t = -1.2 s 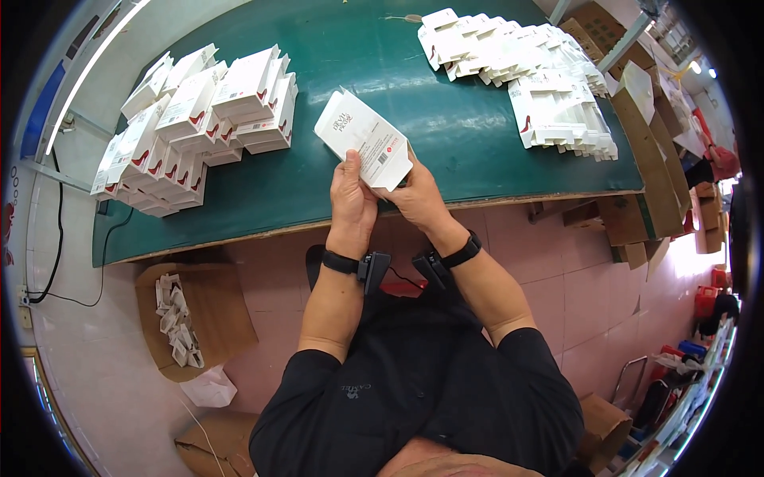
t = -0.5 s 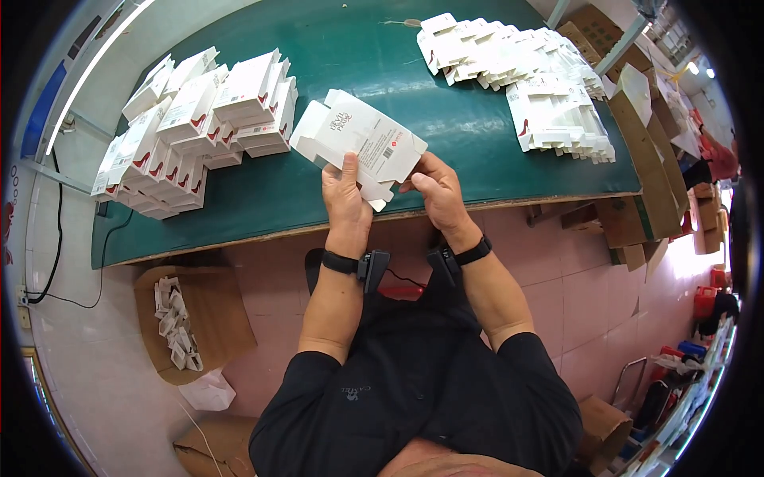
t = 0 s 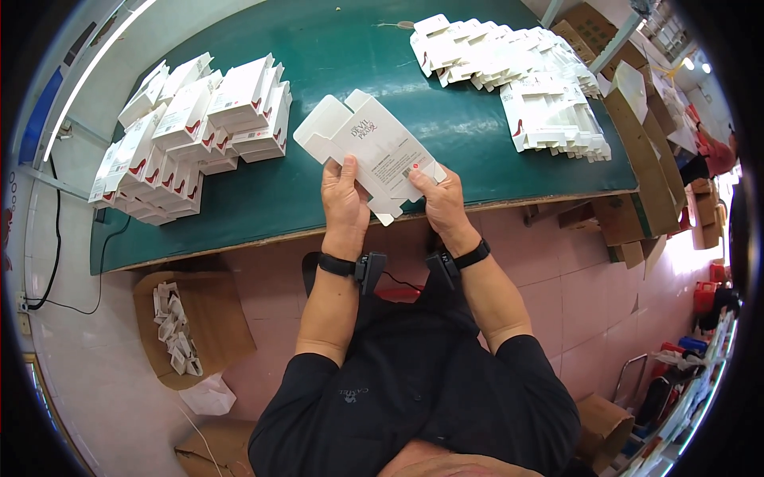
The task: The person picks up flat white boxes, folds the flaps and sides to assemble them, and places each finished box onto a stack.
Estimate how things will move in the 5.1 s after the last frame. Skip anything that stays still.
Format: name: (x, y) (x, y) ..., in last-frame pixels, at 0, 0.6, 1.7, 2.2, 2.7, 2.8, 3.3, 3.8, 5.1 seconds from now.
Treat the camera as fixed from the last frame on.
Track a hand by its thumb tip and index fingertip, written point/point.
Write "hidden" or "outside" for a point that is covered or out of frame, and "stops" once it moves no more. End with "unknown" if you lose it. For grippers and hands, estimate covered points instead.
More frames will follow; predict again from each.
white printed carton: (370, 151) (377, 144) (547, 116) (541, 115) (528, 114) (508, 116) stops
white printed carton: (240, 87) (240, 87) (240, 87) (240, 87) (240, 87) (240, 87) (240, 87) (242, 85) (394, 142)
left hand: (347, 156)/(347, 144) (370, 167)/(364, 149) (389, 188)/(382, 174) (389, 189)/(383, 175) unknown
right hand: (412, 172)/(404, 161) (407, 187)/(404, 165) (553, 138)/(559, 121) (552, 139)/(556, 123) (521, 139)/(520, 127) (508, 143)/(508, 131) (484, 170)/(484, 157) (468, 182)/(468, 174) (418, 162)/(409, 150)

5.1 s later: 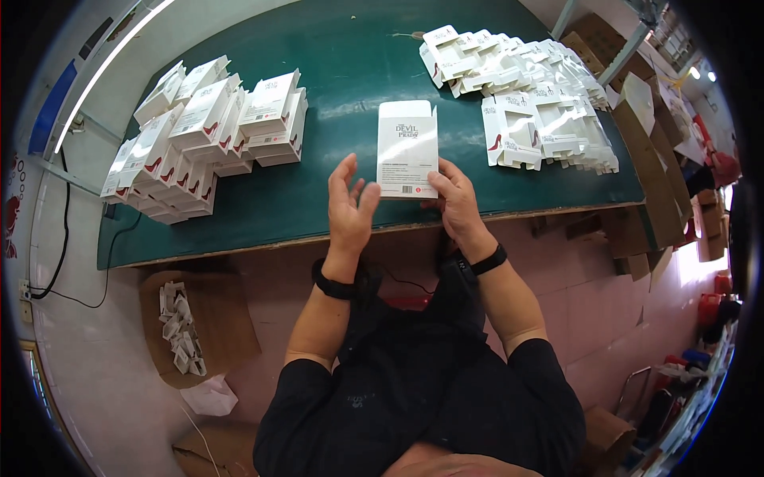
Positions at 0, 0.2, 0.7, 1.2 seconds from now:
white printed carton: (407, 153) (387, 159) (381, 161) (380, 159)
left hand: (382, 187)/(363, 160) (371, 172)/(372, 159) (361, 168)/(379, 163) (360, 171)/(376, 161)
right hand: (431, 173)/(422, 161) (420, 177)/(412, 162) (397, 191)/(398, 170) (400, 189)/(398, 180)

